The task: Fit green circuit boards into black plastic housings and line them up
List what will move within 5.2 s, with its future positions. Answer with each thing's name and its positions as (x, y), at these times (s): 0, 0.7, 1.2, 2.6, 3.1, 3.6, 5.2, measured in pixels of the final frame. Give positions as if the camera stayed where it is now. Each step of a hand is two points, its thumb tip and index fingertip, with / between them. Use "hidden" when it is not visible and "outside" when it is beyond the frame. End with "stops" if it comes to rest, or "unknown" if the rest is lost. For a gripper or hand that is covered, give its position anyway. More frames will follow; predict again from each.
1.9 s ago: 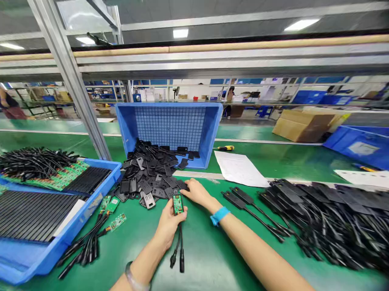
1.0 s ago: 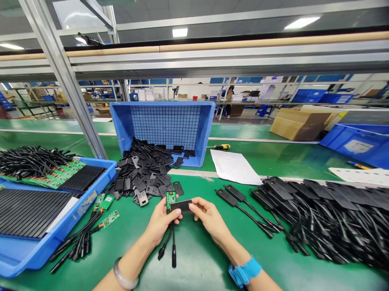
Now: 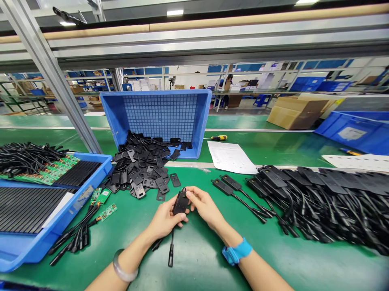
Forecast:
green circuit board with cables in black housing: (180, 205) (184, 195) (221, 191) (218, 184) (227, 183) hidden hidden
black plastic housing cover: (181, 203) (184, 193) (220, 190) (217, 183) (227, 183) hidden hidden
pair of black housed units with cables: (227, 185) (227, 185) (227, 185) (231, 182) (242, 185) hidden hidden
left hand: (190, 215)/(188, 196) (192, 226)/(182, 189) (189, 225)/(192, 210) (190, 223)/(188, 215) (188, 224)/(192, 217) (104, 214)/(105, 206) (118, 196)/(115, 197)
right hand: (185, 192)/(184, 196) (184, 198)/(183, 183) (193, 201)/(190, 201) (211, 186)/(219, 174) (225, 185)/(234, 178) (190, 201)/(188, 191) unknown

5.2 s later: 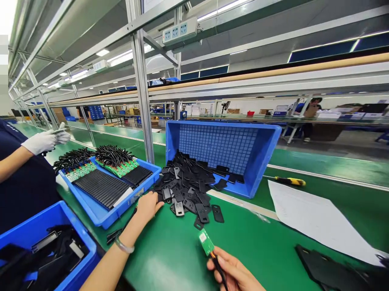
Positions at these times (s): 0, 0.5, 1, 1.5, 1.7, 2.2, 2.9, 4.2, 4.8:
green circuit board with cables: hidden (198, 234) (202, 235) (199, 239) (199, 243) (197, 242) (194, 234) (195, 241) (195, 239)
black plastic housing base: (159, 196) (169, 220) (195, 239) (199, 243) (199, 245) (198, 246) (195, 245) (197, 248) (195, 242)
left hand: (161, 202)/(158, 202) (170, 220)/(171, 219) (194, 231)/(197, 229) (207, 250)/(200, 227) (207, 246)/(202, 229) (207, 243)/(201, 233) (203, 245)/(196, 229) (204, 243)/(196, 232) (200, 237)/(194, 229)

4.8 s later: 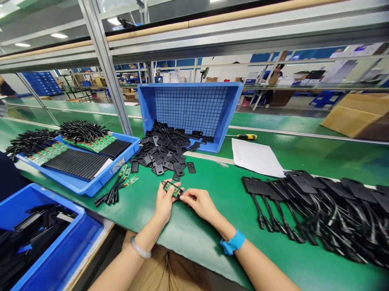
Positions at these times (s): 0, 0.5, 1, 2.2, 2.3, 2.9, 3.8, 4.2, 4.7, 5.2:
green circuit board with cables: (173, 190) (177, 193) (185, 180) (187, 178) (188, 179) (187, 179) (190, 186) stops
black plastic housing base: (172, 190) (178, 198) (177, 189) (186, 178) (187, 179) (185, 178) (189, 186) stops
left hand: (175, 185)/(172, 182) (182, 193)/(177, 180) (180, 188)/(174, 178) (189, 174)/(187, 174) (190, 174)/(186, 174) (188, 176)/(186, 176) (194, 193)/(193, 193) stops
right hand: (180, 196)/(183, 203) (188, 192)/(179, 188) (194, 186)/(186, 180) (192, 188)/(198, 198) (191, 188)/(198, 199) (189, 187)/(196, 200) (195, 187)/(193, 189) stops

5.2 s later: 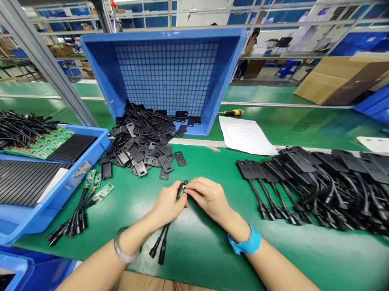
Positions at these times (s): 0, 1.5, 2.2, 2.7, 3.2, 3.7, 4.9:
green circuit board with cables: (181, 191) (170, 175) (181, 186) (181, 188) (200, 168) (207, 166) (207, 166)
black plastic housing base: (181, 191) (170, 176) (181, 185) (181, 188) (200, 168) (206, 166) (206, 166)
black plastic housing cover: (180, 158) (185, 159) (182, 182) (182, 185) (199, 166) (206, 165) (206, 165)
green circuit board with cables: (91, 177) (91, 177) (91, 177) (91, 177) (91, 177) (88, 181) (178, 168)
black plastic housing base: (106, 171) (106, 171) (106, 171) (106, 171) (106, 171) (106, 171) (161, 168)
left hand: (185, 194)/(186, 196) (184, 180)/(176, 171) (194, 201)/(190, 180) (193, 195)/(190, 180) (174, 191)/(175, 170) (76, 204)/(82, 197) (171, 167)/(169, 169)
right hand: (187, 188)/(185, 192) (189, 161)/(185, 155) (187, 178)/(187, 172) (187, 173)/(185, 182) (200, 174)/(201, 164) (183, 188)/(178, 181) (187, 182)/(187, 177)

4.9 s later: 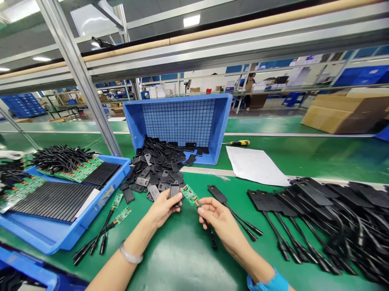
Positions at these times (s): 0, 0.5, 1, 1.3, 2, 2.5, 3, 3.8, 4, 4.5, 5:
green circuit board with cables: (190, 195) (184, 201) (184, 203) (182, 205) (180, 206) (186, 209) (188, 214) (187, 211) (193, 218) (183, 204) (181, 202)
black plastic housing base: (174, 193) (182, 202) (182, 203) (181, 205) (180, 206) (185, 210) (186, 214) (186, 212) (192, 219) (182, 205) (181, 203)
black plastic housing cover: (176, 200) (176, 200) (176, 200) (176, 200) (176, 200) (176, 200) (176, 200) (176, 200) (176, 200) (197, 187) (205, 204)
left hand: (184, 193)/(182, 195) (187, 204)/(184, 189) (187, 204)/(185, 193) (185, 198)/(184, 197) (183, 200)/(181, 198) (192, 209)/(190, 210) (190, 218)/(189, 222) (198, 219)/(193, 214) (200, 235)/(199, 220) (192, 212)/(191, 202) (192, 213)/(186, 198)
right hand: (198, 207)/(199, 204) (192, 213)/(196, 212) (190, 214)/(196, 213) (188, 215)/(193, 218) (189, 214)/(191, 226) (194, 211)/(192, 215) (194, 211)/(191, 213) (214, 170)/(217, 173) (188, 181)/(192, 183) (192, 190)/(192, 184) (204, 197)/(199, 196)

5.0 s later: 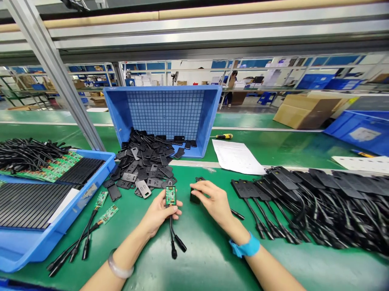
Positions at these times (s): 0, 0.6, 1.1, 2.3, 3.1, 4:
green circuit board with cables: (171, 196) (180, 208) (179, 207) (197, 188) stops
black plastic housing base: (171, 197) (180, 207) (179, 206) (197, 187) stops
black plastic housing cover: (195, 196) (181, 205) (180, 203) (197, 186) stops
green circuit board with cables: (101, 199) (101, 199) (101, 199) (101, 200) (180, 195) (175, 198)
black plastic housing base: (114, 192) (114, 192) (114, 192) (114, 192) (117, 193) (171, 197)
left hand: (183, 206)/(176, 192) (192, 224)/(187, 201) (190, 217)/(182, 192) (100, 212)/(104, 203) (105, 197)/(118, 184) (176, 202)/(175, 187)
right hand: (194, 190)/(189, 189) (185, 194)/(187, 197) (183, 196)/(180, 196) (191, 200)/(183, 194) (181, 204)/(172, 198) (189, 203)/(178, 197)

